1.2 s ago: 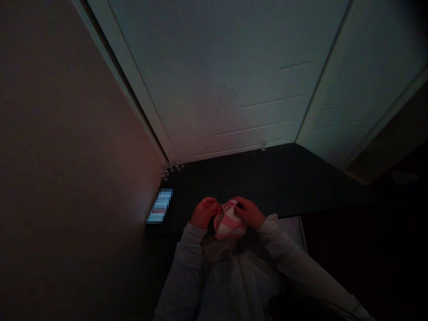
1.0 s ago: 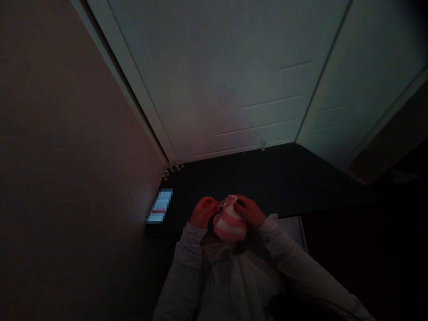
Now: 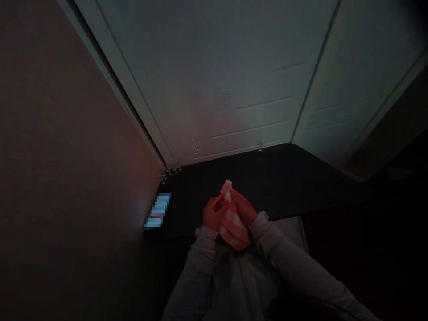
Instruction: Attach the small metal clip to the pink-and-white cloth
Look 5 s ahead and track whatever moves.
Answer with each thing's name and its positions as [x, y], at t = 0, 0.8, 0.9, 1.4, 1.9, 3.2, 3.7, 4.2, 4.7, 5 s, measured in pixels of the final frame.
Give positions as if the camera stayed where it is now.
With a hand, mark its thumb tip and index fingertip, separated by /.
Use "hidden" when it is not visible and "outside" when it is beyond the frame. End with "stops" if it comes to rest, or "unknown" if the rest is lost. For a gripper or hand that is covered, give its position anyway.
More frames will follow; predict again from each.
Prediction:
left hand: [227, 206]/[224, 195] [225, 205]/[223, 195] [225, 205]/[223, 195] [224, 206]/[222, 195] [223, 205]/[221, 194] [223, 204]/[227, 200] [222, 202]/[222, 202] stops
right hand: [233, 191]/[224, 191] [230, 194]/[223, 199] [229, 195]/[223, 201] [232, 195]/[227, 198] [232, 195]/[227, 193] [229, 200]/[226, 195] [226, 203]/[223, 197] [224, 205]/[218, 205] [223, 213]/[216, 202] [223, 213]/[216, 202]

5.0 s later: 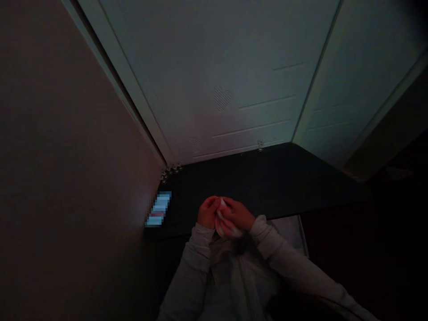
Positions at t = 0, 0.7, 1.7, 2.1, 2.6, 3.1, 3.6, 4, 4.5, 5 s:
small metal clip: [217, 198] [211, 197] [214, 199] [216, 202] [215, 203] [215, 205] [216, 208] hidden hidden hidden
left hand: [219, 201]/[218, 199] [208, 197]/[211, 197] [210, 199]/[209, 198] [213, 203]/[208, 197] [210, 199]/[209, 197] [211, 199]/[211, 197] [212, 201]/[214, 198] [218, 205]/[216, 200] stops
right hand: [223, 211]/[216, 200] [220, 215]/[218, 207] [228, 199]/[223, 195] [226, 201]/[223, 194] [222, 206]/[223, 209] [221, 211]/[225, 214] [221, 209]/[225, 217] [219, 213]/[221, 216] stops

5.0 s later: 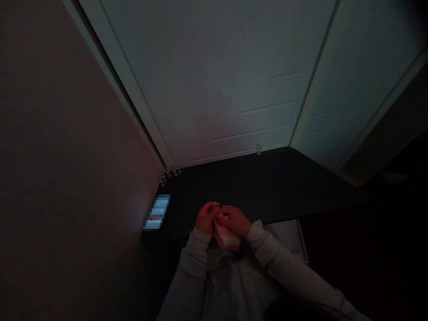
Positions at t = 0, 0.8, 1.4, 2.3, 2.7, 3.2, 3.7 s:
left hand: [219, 209]/[217, 204] [215, 206]/[214, 203] [216, 206]/[215, 203] [209, 204]/[209, 203] stops

